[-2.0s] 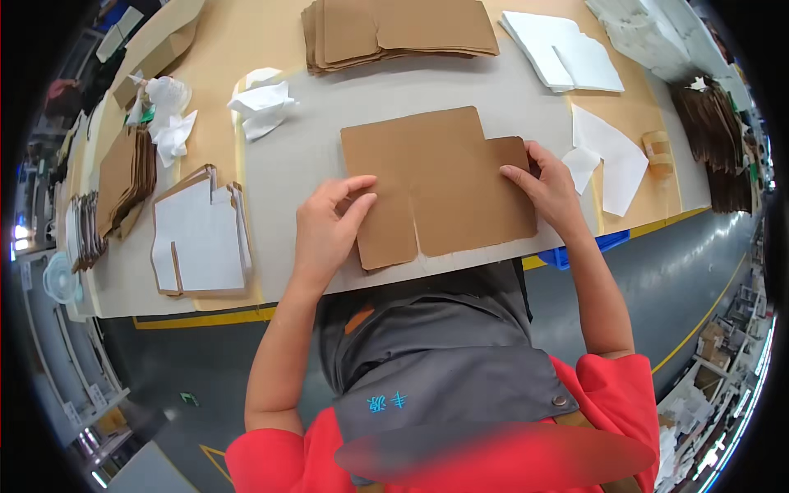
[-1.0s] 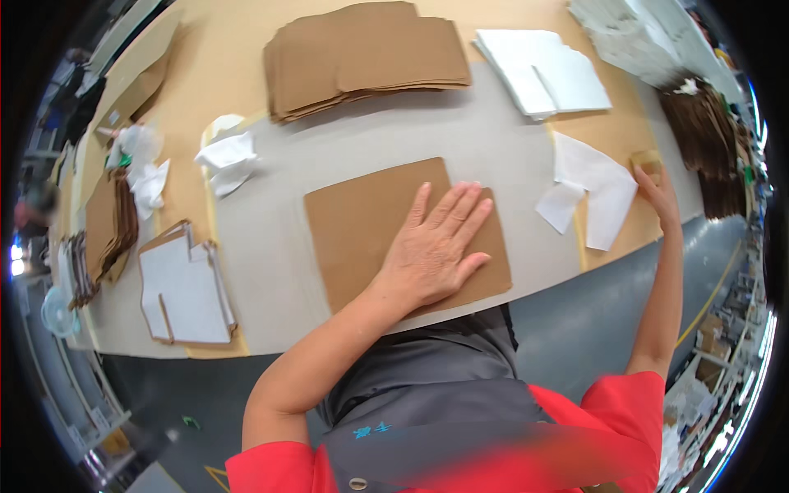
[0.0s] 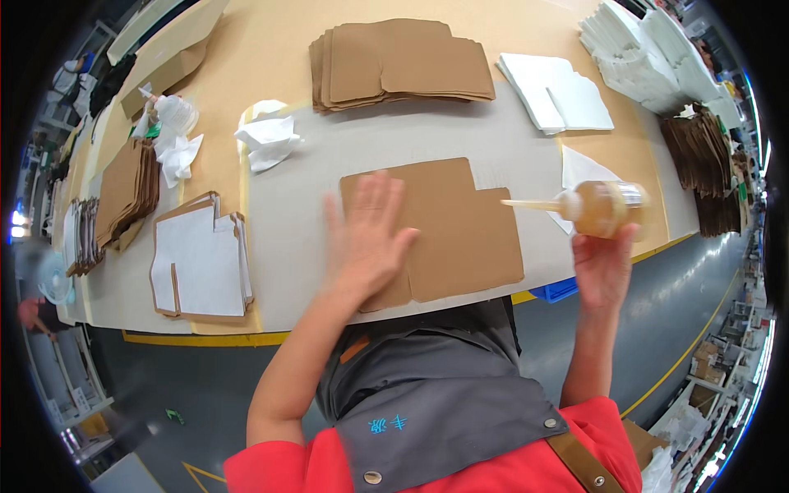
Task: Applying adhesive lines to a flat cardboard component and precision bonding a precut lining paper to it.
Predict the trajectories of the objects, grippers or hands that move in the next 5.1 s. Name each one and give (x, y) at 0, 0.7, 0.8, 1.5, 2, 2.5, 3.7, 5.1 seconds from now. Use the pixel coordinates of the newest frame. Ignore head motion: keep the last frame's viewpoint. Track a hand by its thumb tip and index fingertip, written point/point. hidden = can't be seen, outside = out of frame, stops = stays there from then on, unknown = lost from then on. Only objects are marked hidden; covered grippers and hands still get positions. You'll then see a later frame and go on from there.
amber glue squeeze bottle: (604, 207) (515, 165) (479, 164) (376, 208) (380, 216) (435, 214) (548, 205) (592, 282)
left hand: (405, 227)/(393, 180) (360, 242)/(362, 217) (361, 242)/(362, 216) unknown
right hand: (633, 229)/(612, 195) (566, 181)/(533, 152) (520, 210)/(533, 144) (412, 252)/(424, 200) (413, 260)/(418, 210) (461, 251)/(481, 211) (541, 252)/(597, 195) (573, 321)/(626, 266)

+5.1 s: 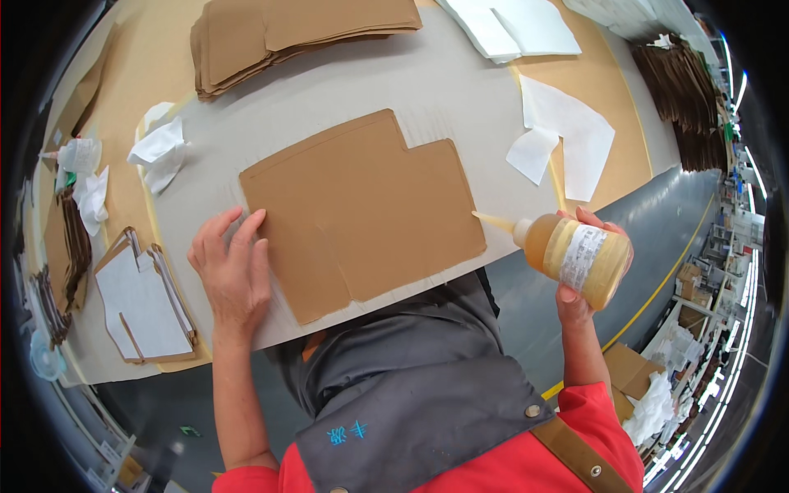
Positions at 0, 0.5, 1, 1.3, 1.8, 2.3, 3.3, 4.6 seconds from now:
amber glue squeeze bottle: (574, 256) (575, 284) (542, 300) (518, 308) (508, 252) (414, 284) (469, 295) (507, 199)
right hand: (552, 301)/(612, 223) (552, 329)/(608, 254) (515, 353)/(574, 266) (499, 370)/(551, 268) (555, 272)/(499, 210) (395, 354)/(447, 241) (436, 358)/(505, 243) (534, 231)/(532, 148)

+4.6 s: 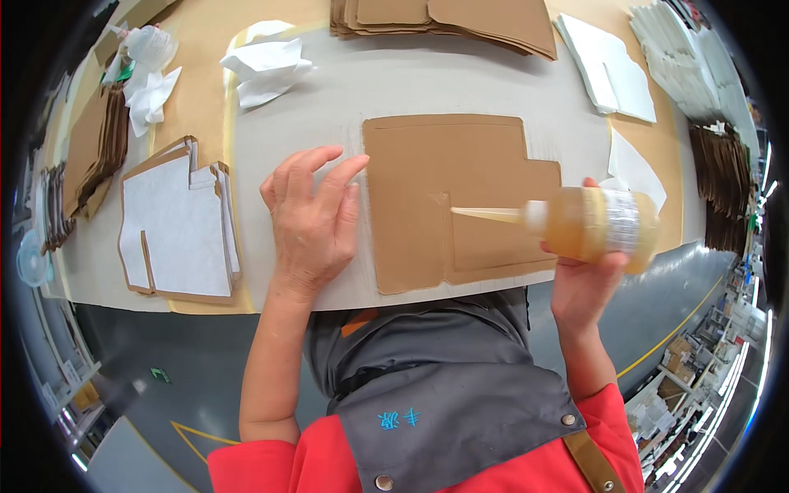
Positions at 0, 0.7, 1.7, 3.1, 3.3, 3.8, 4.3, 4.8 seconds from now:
amber glue squeeze bottle: (598, 227) (558, 242) (513, 267) (506, 191) (507, 224) (584, 233) (676, 190) (673, 194)
white precut lining paper: (632, 173) (632, 173) (632, 173) (632, 173) (632, 173) (632, 173) (632, 173) (640, 187)
left hand: (344, 189)/(360, 160) (348, 189)/(361, 160) (348, 183)/(365, 155) (318, 173)/(336, 144) (318, 171)/(336, 143) (316, 170)/(335, 141) (294, 181)/(307, 150) (296, 185)/(313, 159)
right hand: (623, 256)/(619, 192) (566, 275)/(585, 196) (540, 297)/(534, 214) (528, 221)/(529, 140) (521, 263)/(529, 164) (625, 265)/(594, 190) (667, 181)/(676, 179) (622, 142)/(626, 133)

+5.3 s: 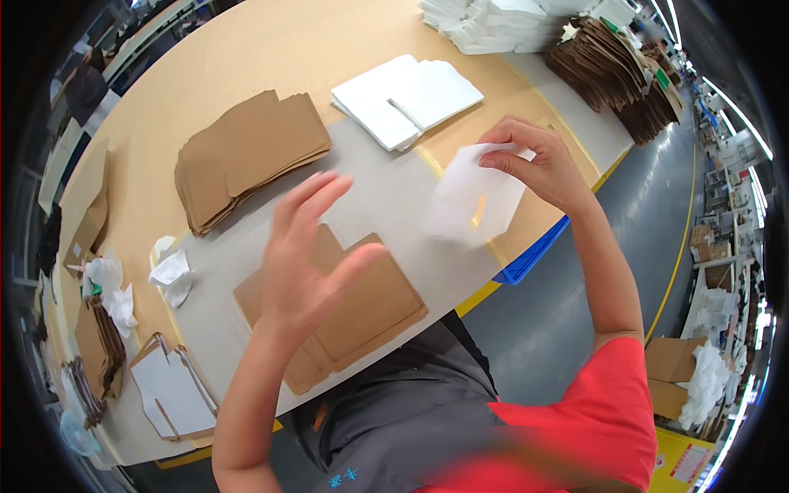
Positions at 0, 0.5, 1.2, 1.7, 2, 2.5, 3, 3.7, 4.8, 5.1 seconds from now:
white precut lining paper: (477, 194) (527, 234) (295, 274) (304, 360) (293, 367) (323, 363) (314, 320) (317, 303) stops
left hand: (368, 244)/(344, 183) (419, 206)/(445, 171) (145, 334)/(131, 271) (240, 375)/(251, 359) (226, 398)/(234, 375) (277, 380)/(286, 366) (269, 346)/(273, 331) (269, 328)/(271, 313) (274, 326)/(275, 310) (278, 325)/(278, 311)
right hand: (486, 161)/(487, 149) (496, 182)/(484, 168) (399, 298)/(371, 216) (384, 336)/(379, 324) (393, 340)/(383, 322) (393, 348)/(386, 331) (393, 288)/(385, 273) (381, 270)/(381, 250) stops

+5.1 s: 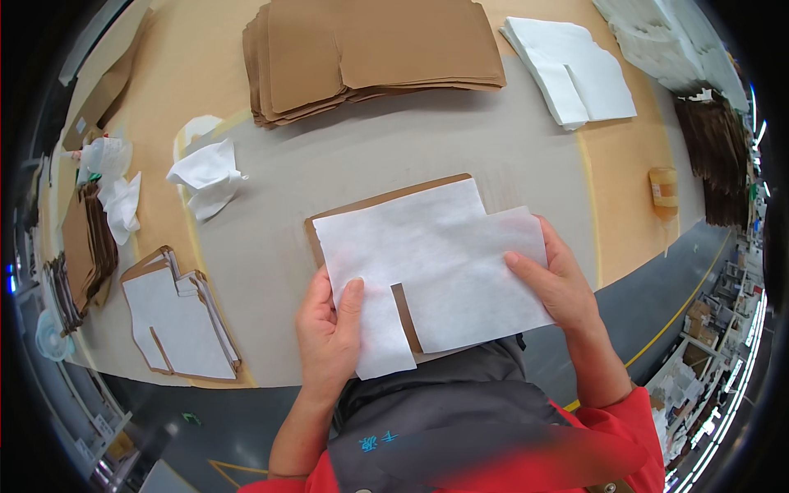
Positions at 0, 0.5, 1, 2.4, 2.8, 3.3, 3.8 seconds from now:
left hand: (356, 281)/(351, 257) (359, 281)/(353, 254) (365, 281)/(332, 241) (371, 292)/(337, 247) (385, 331)/(344, 270) (375, 339)/(354, 291) (383, 357)/(376, 321)

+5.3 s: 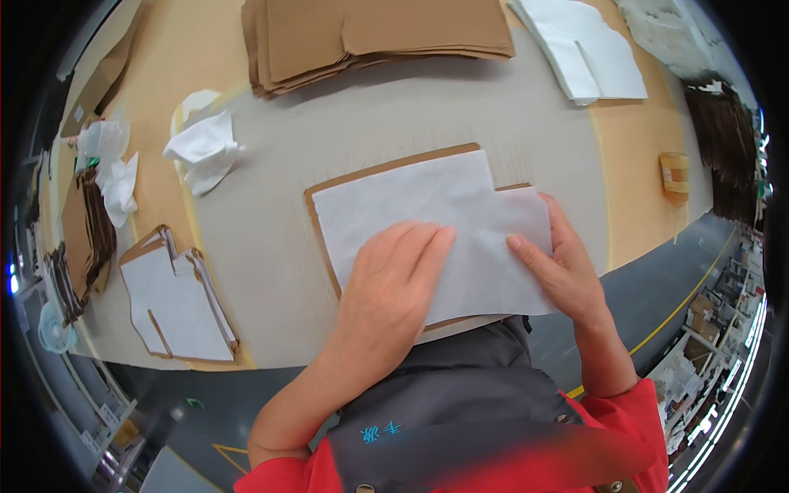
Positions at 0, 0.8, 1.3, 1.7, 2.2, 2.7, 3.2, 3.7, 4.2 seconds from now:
left hand: (417, 270)/(442, 231) (456, 205)/(479, 162) (467, 240)/(494, 205) (464, 235)/(492, 196) (487, 251)/(513, 220) (493, 288)/(520, 266) (483, 294)/(520, 283) (440, 284)/(493, 267) (342, 330)/(381, 306)
right hand: (514, 236)/(517, 198) (524, 251)/(526, 215) (524, 255)/(529, 218) (530, 259)/(536, 218) (534, 272)/(542, 230) (534, 290)/(544, 243) (560, 282)/(565, 250) (550, 295)/(555, 270) (459, 328)/(446, 310)

